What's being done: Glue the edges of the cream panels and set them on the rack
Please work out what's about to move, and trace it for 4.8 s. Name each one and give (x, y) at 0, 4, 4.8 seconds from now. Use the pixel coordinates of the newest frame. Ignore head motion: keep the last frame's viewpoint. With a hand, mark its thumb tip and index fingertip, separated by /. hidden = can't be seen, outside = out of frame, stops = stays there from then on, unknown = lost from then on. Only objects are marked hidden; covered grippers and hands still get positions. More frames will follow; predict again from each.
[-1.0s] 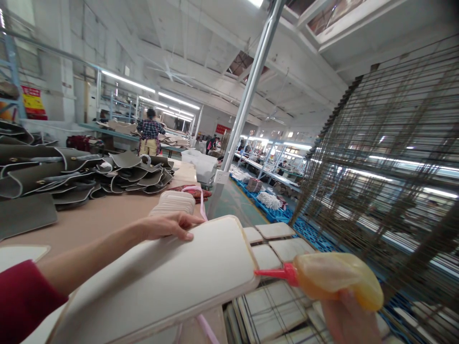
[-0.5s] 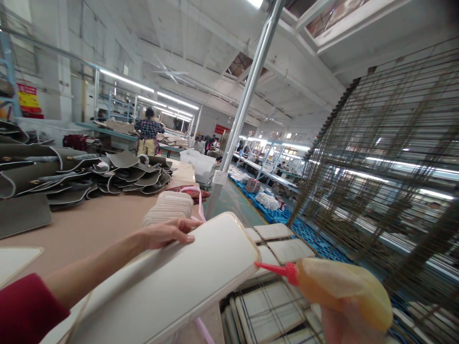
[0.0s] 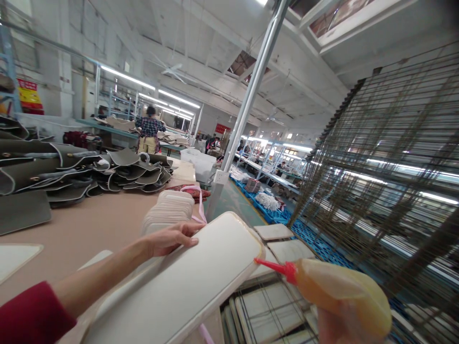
cream rounded panel: (183, 282) (201, 269) (194, 268)
left hand: (200, 245)/(215, 231) (211, 225)/(213, 214) (200, 233)/(216, 221)

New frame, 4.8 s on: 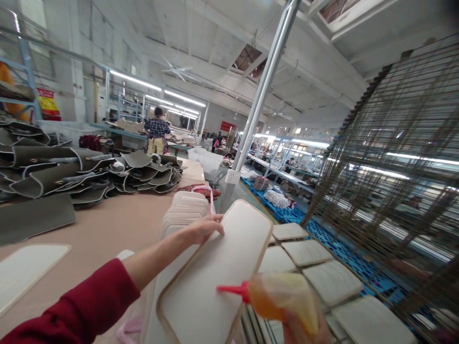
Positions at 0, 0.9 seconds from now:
cream rounded panel: (219, 272) (213, 260)

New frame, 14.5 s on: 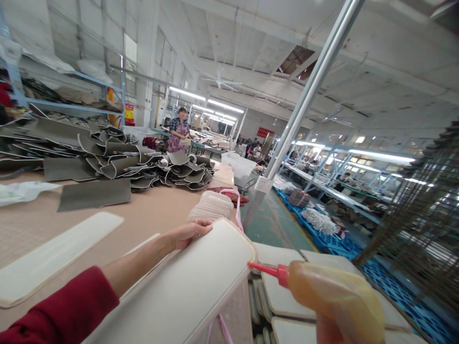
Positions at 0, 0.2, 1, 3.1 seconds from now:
glue squeeze bottle with red nozzle: (331, 294) (326, 291) (320, 285) (322, 296)
cream rounded panel: (183, 287) (185, 286) (186, 288) (211, 261)
left hand: (216, 230)/(218, 230) (215, 229)/(215, 228) (218, 221)/(217, 222) (225, 201)/(224, 200)
right hand: (335, 294)/(339, 285) (328, 291)/(329, 277) (325, 290)/(325, 271) (322, 303)/(325, 284)

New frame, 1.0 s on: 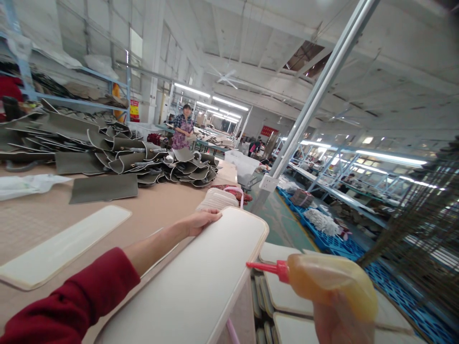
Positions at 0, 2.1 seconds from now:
glue squeeze bottle with red nozzle: (328, 281) (328, 292)
cream rounded panel: (195, 279) (217, 255)
left hand: (226, 217)/(224, 218) (232, 198)/(230, 197)
right hand: (334, 285)/(333, 269) (329, 299)/(331, 281)

